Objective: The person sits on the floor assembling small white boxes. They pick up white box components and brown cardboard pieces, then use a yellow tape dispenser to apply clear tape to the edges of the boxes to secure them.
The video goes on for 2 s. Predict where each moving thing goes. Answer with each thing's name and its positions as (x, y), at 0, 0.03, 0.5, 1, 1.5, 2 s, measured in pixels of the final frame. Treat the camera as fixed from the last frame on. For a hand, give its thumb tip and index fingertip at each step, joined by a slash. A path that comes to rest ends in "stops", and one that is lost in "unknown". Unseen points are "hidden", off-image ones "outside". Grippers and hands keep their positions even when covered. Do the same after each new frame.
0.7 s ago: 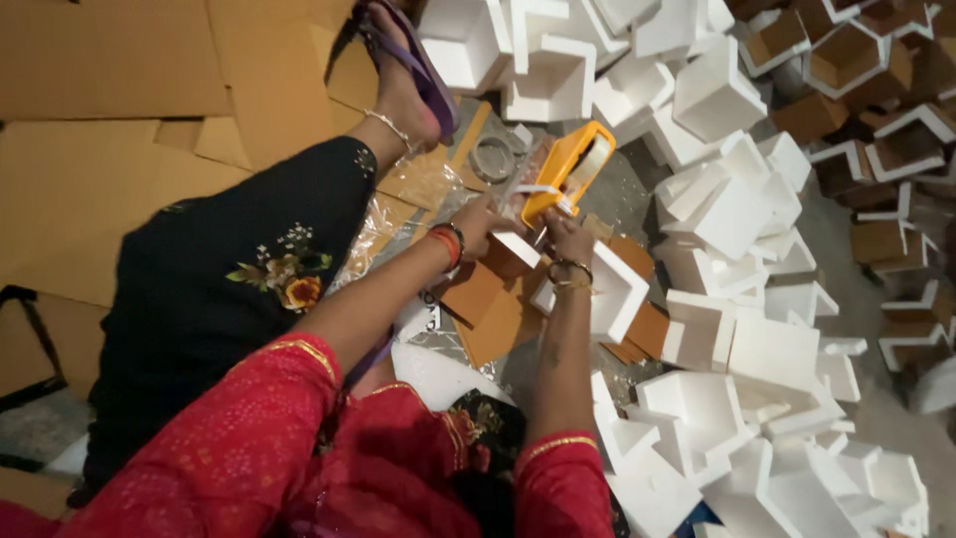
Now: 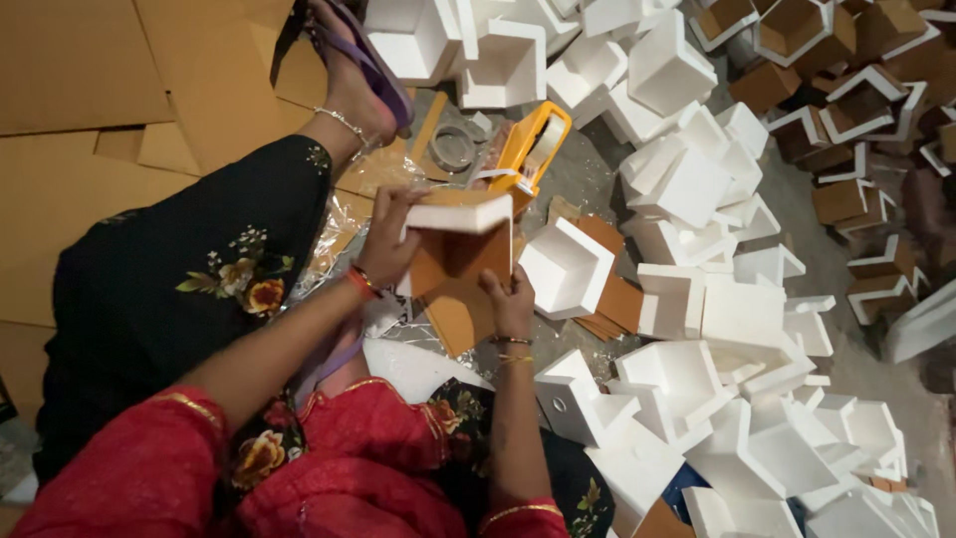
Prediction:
white foam corner with brown cardboard: (457, 248) (457, 244) (457, 275) (457, 259) (467, 249) (458, 302)
white foam corner piece: (565, 269) (565, 269) (565, 269) (565, 269) (561, 237) (567, 229)
left hand: (408, 234)/(427, 204) (407, 233)/(425, 204) (456, 260)/(475, 243) (464, 250)/(479, 236) (456, 247)/(478, 233) (452, 282)/(479, 283)
right hand: (491, 274)/(495, 265) (490, 272)/(498, 263) (519, 229)/(511, 233) (479, 259)/(477, 288) (501, 211)/(495, 220) (492, 281)/(492, 272)

